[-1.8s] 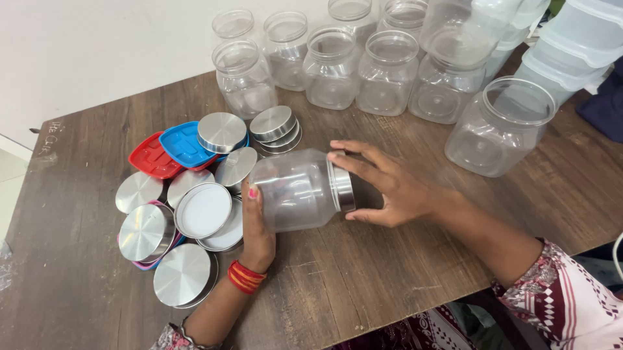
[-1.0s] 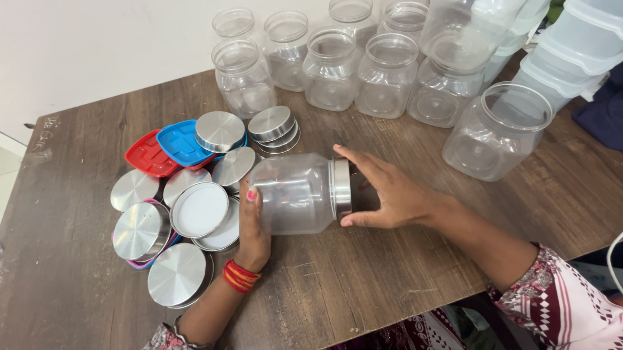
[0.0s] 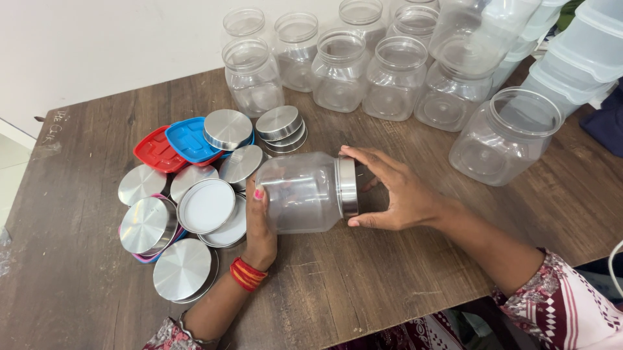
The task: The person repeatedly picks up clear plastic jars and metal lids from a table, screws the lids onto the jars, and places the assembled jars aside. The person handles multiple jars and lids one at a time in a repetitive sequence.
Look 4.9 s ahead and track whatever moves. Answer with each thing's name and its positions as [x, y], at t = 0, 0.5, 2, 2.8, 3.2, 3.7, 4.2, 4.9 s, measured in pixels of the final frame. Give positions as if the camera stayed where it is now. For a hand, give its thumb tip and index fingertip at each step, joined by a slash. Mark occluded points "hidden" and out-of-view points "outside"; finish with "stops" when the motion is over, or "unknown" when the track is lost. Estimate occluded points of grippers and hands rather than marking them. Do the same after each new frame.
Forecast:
clear plastic jar: [299, 193] [303, 196] [340, 167] [56, 142] [79, 173] [66, 181] [91, 144] [93, 150]
round steel lid: [348, 187] [354, 188] [364, 145] outside [33, 159] [15, 163] [66, 115] [64, 120]
left hand: [257, 189]/[272, 166] [264, 208]/[264, 162] [338, 225]/[296, 160] [92, 170]/outside [103, 185]/[26, 186] [101, 198]/[20, 200] [116, 179]/[15, 179] [136, 164]/[38, 159]
right hand: [352, 228]/[344, 147] [355, 227]/[354, 146] [354, 189]/[365, 126] [345, 206]/[334, 164] [346, 209]/[334, 184] [347, 212]/[337, 190] [345, 211]/[336, 190] [336, 193]/[333, 176]

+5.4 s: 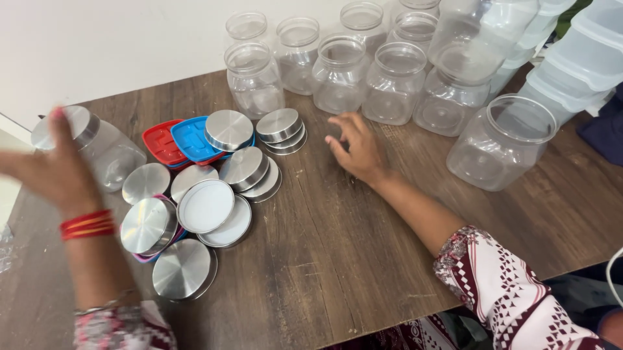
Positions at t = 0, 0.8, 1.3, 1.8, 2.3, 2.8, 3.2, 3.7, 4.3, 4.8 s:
clear plastic jar: [394, 85] [391, 81] [325, 120] [309, 144] [315, 146] [315, 149] [326, 156] [331, 153] [333, 157] [339, 153]
round steel lid: [278, 124] [278, 124] [278, 124] [270, 124] [288, 97] [360, 118] [359, 125] [362, 121] [378, 129] [383, 128]
left hand: [64, 129]/outside [381, 145]/[338, 97] [350, 158]/[277, 119] [343, 182]/[271, 142] [344, 190]/[265, 140] [335, 185]/[286, 133] [342, 192]/[292, 137] [348, 191]/[293, 135] [339, 195]/[296, 132] [329, 169]/[307, 132]
right hand: [328, 141]/[332, 120] [386, 89]/[400, 79] [390, 102]/[383, 89] [278, 149]/[276, 123] [293, 135]/[299, 100] [373, 140]/[370, 102] [376, 137]/[362, 116] [375, 136]/[367, 114] [384, 145]/[370, 101] [386, 149]/[375, 101]

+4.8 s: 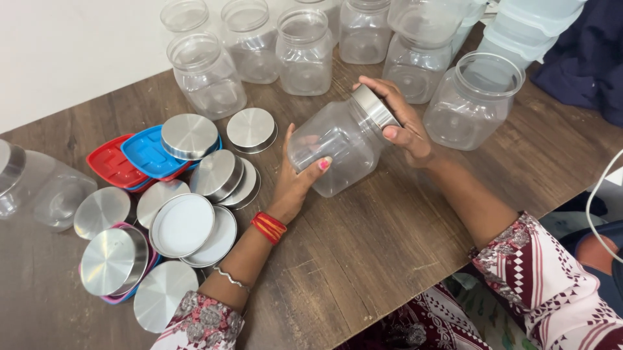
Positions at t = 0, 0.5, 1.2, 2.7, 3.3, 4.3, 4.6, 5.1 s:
clear plastic jar: [338, 144] [335, 145] [352, 159] [356, 149] [353, 150] [340, 146] [342, 148] [344, 152]
round steel lid: [377, 109] [376, 116] [379, 120] [389, 115] [391, 116] [388, 121] [385, 118] [382, 115]
left hand: [326, 162]/[291, 125] [345, 173]/[277, 120] [361, 189]/[332, 161] [350, 183]/[347, 160] [359, 208]/[304, 139] [312, 175]/[313, 137] [350, 201]/[286, 128] [356, 206]/[289, 132]
right hand: [391, 131]/[364, 81] [378, 115]/[360, 86] [382, 103]/[353, 105] [390, 98]/[368, 91] [398, 95]/[371, 93] [397, 138]/[381, 81] [392, 104]/[369, 94] [383, 109]/[362, 97]

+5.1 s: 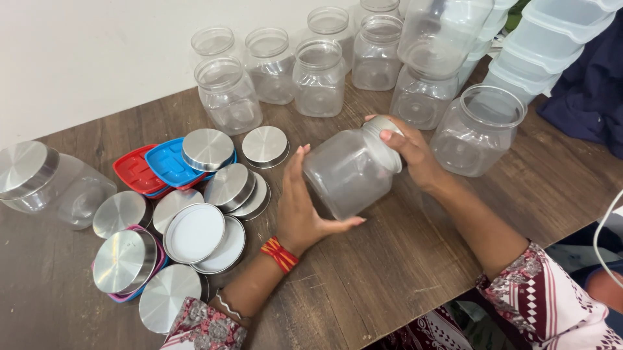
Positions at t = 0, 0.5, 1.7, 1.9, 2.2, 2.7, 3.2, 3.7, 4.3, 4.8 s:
clear plastic jar: [349, 171] [340, 169] [346, 181] [351, 180] [358, 184] [341, 187] [328, 178] [329, 177] [326, 175] [317, 173]
round steel lid: [386, 139] [385, 145] [394, 155] [402, 156] [402, 154] [383, 165] [382, 158] [387, 161] [378, 161] [364, 155]
left hand: [358, 223]/[299, 150] [339, 209]/[301, 154] [348, 204]/[299, 150] [367, 225]/[296, 151] [369, 225]/[309, 163] [355, 226]/[315, 171] [307, 177]/[299, 141] [315, 181]/[298, 138] [327, 198]/[290, 133] [313, 185]/[282, 134]
right hand: [387, 133]/[368, 121] [380, 158]/[373, 112] [395, 182]/[383, 116] [410, 183]/[390, 119] [411, 169]/[383, 117] [382, 149]/[360, 135] [383, 197]/[373, 122] [381, 196]/[380, 125] [381, 164]/[368, 129] [373, 185]/[361, 122]

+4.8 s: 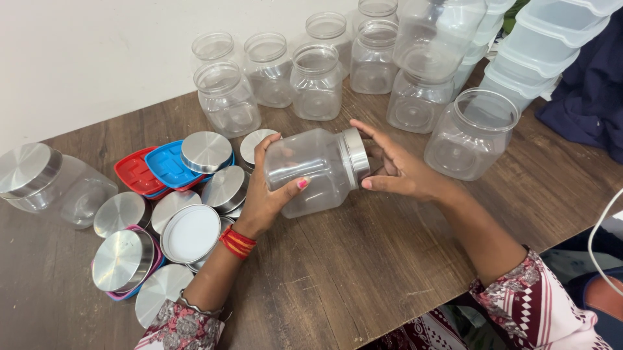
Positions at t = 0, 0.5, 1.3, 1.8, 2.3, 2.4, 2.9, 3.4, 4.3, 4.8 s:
clear plastic jar: [310, 172] [312, 174] [303, 168] [300, 166] [289, 161] [290, 160] [295, 164] [312, 178] [299, 166] [298, 167]
round steel lid: [356, 156] [359, 160] [348, 149] [342, 147] [328, 137] [328, 136] [331, 140] [357, 170] [336, 142] [337, 145]
left hand: [305, 184]/[277, 134] [304, 186]/[281, 137] [292, 175]/[274, 138] [289, 173]/[270, 135] [280, 165]/[257, 133] [278, 166]/[256, 135] [291, 170]/[261, 139] [311, 191]/[283, 141] [291, 169]/[267, 141] [294, 170]/[269, 138]
right hand: [364, 185]/[354, 123] [378, 148]/[367, 122] [406, 131]/[373, 100] [397, 131]/[373, 106] [396, 132]/[375, 108] [396, 132]/[375, 108] [412, 135]/[377, 101] [404, 129]/[380, 98] [378, 139]/[362, 123] [404, 149]/[370, 106]

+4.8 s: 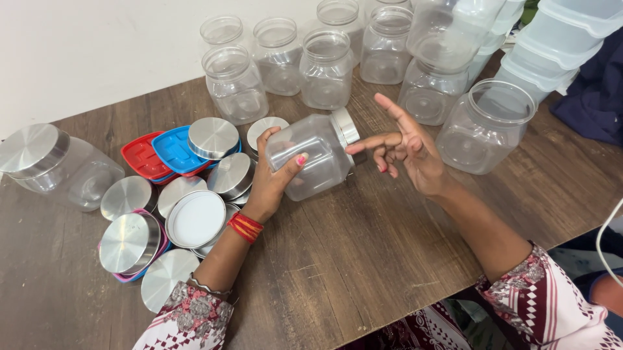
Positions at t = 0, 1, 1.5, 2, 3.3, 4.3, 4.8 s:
clear plastic jar: [307, 157] [312, 166] [311, 167] [313, 168] [332, 149] [103, 193] [22, 209]
round steel lid: [348, 134] [357, 156] [357, 159] [358, 160] [375, 137] [97, 175] outside
left hand: [302, 159]/[278, 126] [308, 179]/[286, 129] [309, 180]/[287, 129] [310, 183]/[287, 129] [348, 198]/[320, 139] unknown
right hand: [417, 139]/[382, 95] [357, 193]/[353, 117] [357, 202]/[353, 125] [357, 199]/[354, 127] [379, 139]/[378, 106] [365, 155]/[353, 132] [346, 173]/[341, 153]

